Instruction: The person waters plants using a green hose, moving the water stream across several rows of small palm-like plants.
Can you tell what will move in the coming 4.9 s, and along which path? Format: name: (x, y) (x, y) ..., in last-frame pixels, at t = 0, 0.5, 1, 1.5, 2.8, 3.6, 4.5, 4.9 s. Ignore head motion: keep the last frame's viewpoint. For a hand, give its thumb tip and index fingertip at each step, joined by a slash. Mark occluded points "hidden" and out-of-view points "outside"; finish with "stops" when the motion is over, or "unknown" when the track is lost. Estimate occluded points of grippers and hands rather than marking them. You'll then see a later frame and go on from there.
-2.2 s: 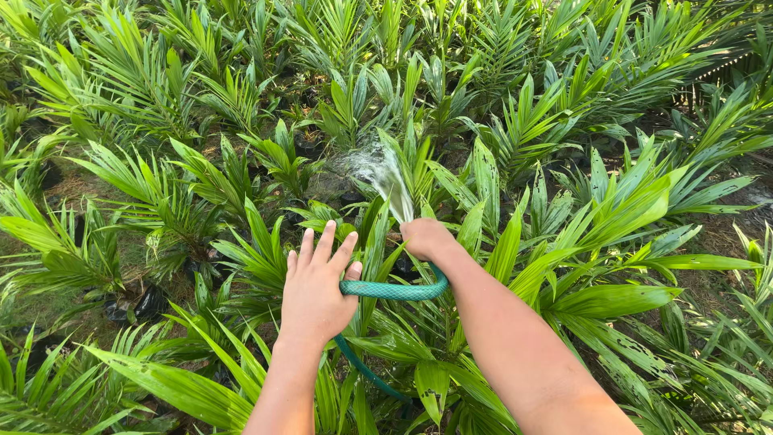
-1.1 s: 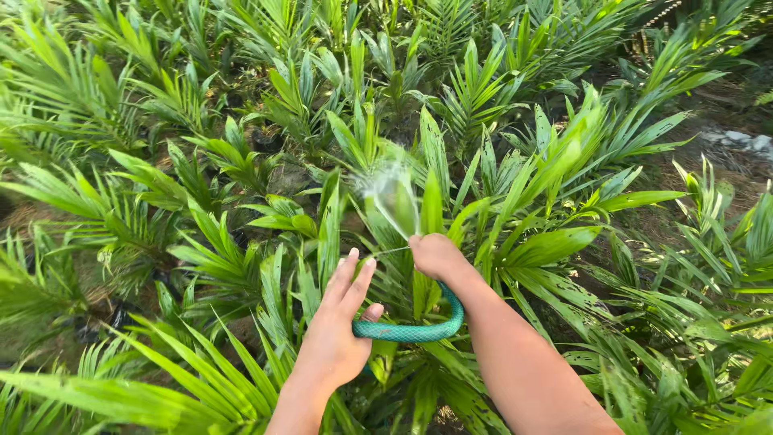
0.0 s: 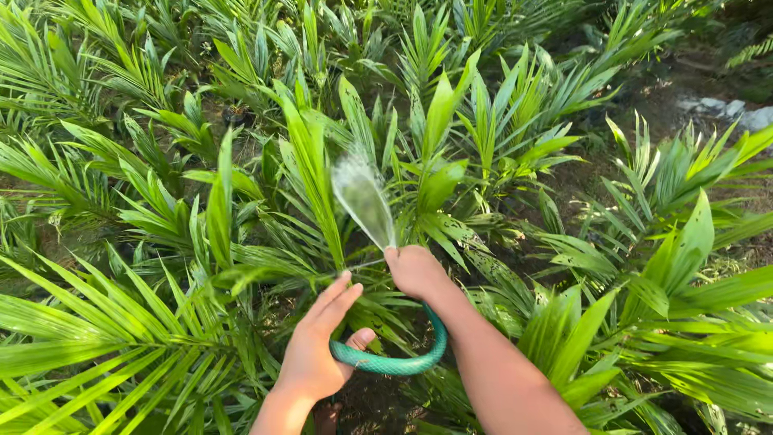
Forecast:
green garden hose: (399, 366) (413, 373) (417, 372) (419, 368) (382, 372) (349, 372) (326, 376) (342, 387)
left hand: (371, 336)/(357, 288) (390, 348)/(375, 301) (396, 344)/(380, 297) (398, 337)/(379, 289) (356, 320)/(336, 277) (321, 314)/(326, 272) (297, 318)/(311, 281) (319, 335)/(329, 296)
right hand: (393, 248)/(401, 269) (406, 279)/(411, 291) (409, 250)/(415, 272) (409, 254)/(415, 273) (388, 261)/(387, 293) (402, 301)/(391, 321) (387, 325)/(379, 349) (393, 339)/(387, 358)

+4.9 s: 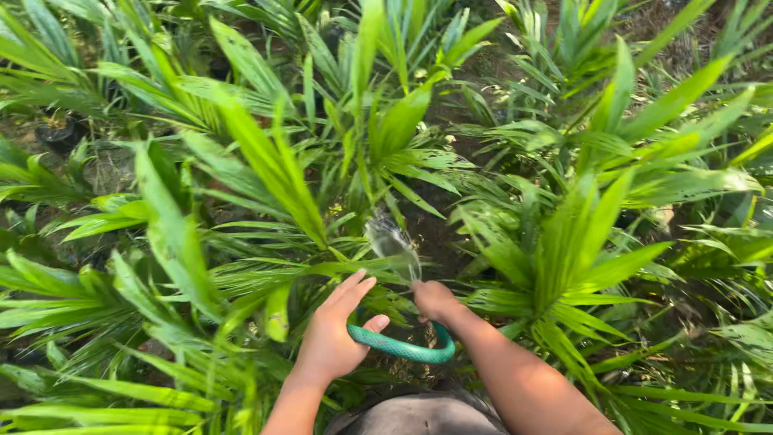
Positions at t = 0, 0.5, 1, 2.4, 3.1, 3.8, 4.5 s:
green garden hose: (411, 352) (437, 362) (421, 358) (456, 358) (470, 354) (474, 360) (475, 362)
left hand: (385, 322)/(369, 281) (424, 327)/(408, 285) (390, 293)/(370, 254) (436, 320)/(410, 288) (446, 318)/(424, 288) (455, 324)/(434, 295) (458, 325)/(438, 296)
right hand: (416, 286)/(418, 304) (428, 270)/(431, 300) (412, 230)/(411, 259) (400, 244)/(408, 273) (417, 249)/(426, 278) (422, 258)/(430, 285) (426, 264)/(435, 293)

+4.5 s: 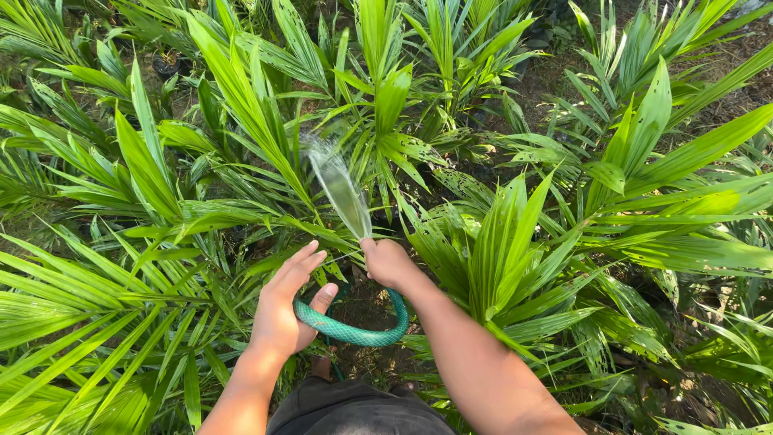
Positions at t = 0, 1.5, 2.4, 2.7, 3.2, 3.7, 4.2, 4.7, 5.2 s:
green garden hose: (360, 337) (271, 287) (306, 320) (316, 332) (328, 363) (334, 373) (366, 394) outside outside
left hand: (334, 287)/(323, 253) (253, 217)/(262, 187) (298, 262)/(313, 232) (312, 280)/(326, 248) (339, 291)/(346, 254) (329, 284)/(329, 250) (368, 298)/(369, 274) (418, 339)/(403, 335) (474, 315)/(498, 301)
right hand: (365, 239)/(368, 270) (344, 228)/(331, 258) (364, 268)/(352, 291) (370, 275)/(359, 299) (381, 245)/(375, 275) (386, 250)/(379, 280) (424, 289)/(414, 315) outside (573, 371)/(554, 396)

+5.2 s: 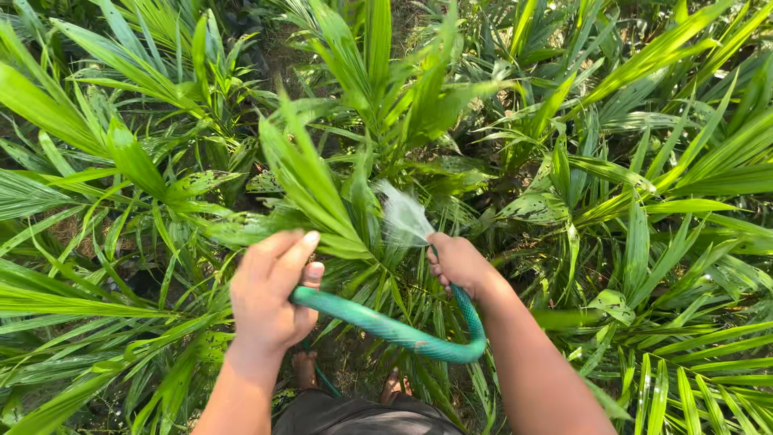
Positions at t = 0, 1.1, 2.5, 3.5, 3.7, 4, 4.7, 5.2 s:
green garden hose: (411, 340) (298, 331) (295, 283) (437, 347) (449, 335) (455, 329) (477, 330) (490, 340)
left hand: (314, 263)/(312, 238) (202, 269)/(218, 245) (146, 281)/(156, 245) (333, 311)/(354, 262) (352, 304)/(371, 257) (365, 294)/(381, 249) (401, 293)/(422, 254) (409, 308)/(445, 254)
right hand: (431, 235)/(435, 261) (372, 232)/(379, 263) (370, 179)/(378, 181) (440, 226)/(455, 244) (450, 223)/(464, 248) (456, 231)/(467, 252) (457, 230)/(475, 257) (469, 240)/(481, 269)

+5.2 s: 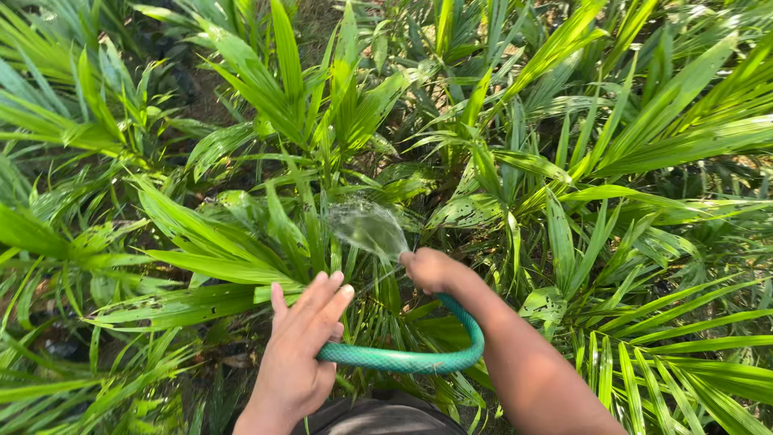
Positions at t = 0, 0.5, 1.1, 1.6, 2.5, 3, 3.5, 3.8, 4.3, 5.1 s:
green garden hose: (420, 362) (417, 370) (354, 351) (341, 356) (272, 340) (209, 327) (224, 327) (230, 335) (213, 339) (196, 381)
left hand: (321, 352)/(348, 292) (320, 352)/(349, 302) (286, 282)/(290, 254) (271, 288)/(274, 259) (209, 257)/(222, 232) (180, 232)/(201, 206) (195, 234)/(215, 212) (196, 246)/(234, 225) (221, 242)/(248, 224) (212, 272)/(237, 250)
right hand: (402, 254)/(418, 281) (407, 255)/(421, 285) (372, 274)/(374, 288) (362, 264)/(365, 279) (335, 257)/(332, 270) (346, 267)/(331, 278) (362, 294)/(346, 302) (372, 287)/(354, 297) (384, 277)/(362, 289) (376, 311)/(354, 326)

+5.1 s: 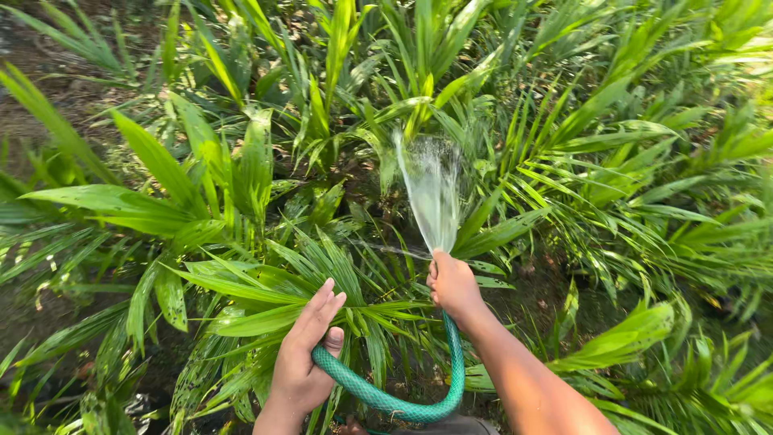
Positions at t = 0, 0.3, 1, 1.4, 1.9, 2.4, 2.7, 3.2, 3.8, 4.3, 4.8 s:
green garden hose: (408, 411) (433, 409) (407, 389) (391, 398) (378, 399) (416, 378) (434, 358) (446, 356) (438, 365) stops
left hand: (342, 329)/(341, 296) (363, 336)/(362, 301) (324, 344)/(341, 296) (311, 339)/(327, 297) (298, 335)/(296, 302) (335, 324)/(328, 287) (346, 318)/(337, 279) (363, 315)/(359, 282) (367, 315)/(366, 282) (368, 310)/(367, 277) (369, 308)/(367, 274)
right hand: (437, 253)/(436, 275) (438, 272)/(437, 293) (432, 281)/(432, 296) (422, 288)/(421, 305) (415, 269)/(413, 285) (395, 235)/(401, 256) (407, 233)/(414, 251) (415, 232)/(422, 248) (413, 260)/(420, 277) (417, 263)/(423, 281) (417, 266)/(423, 283)

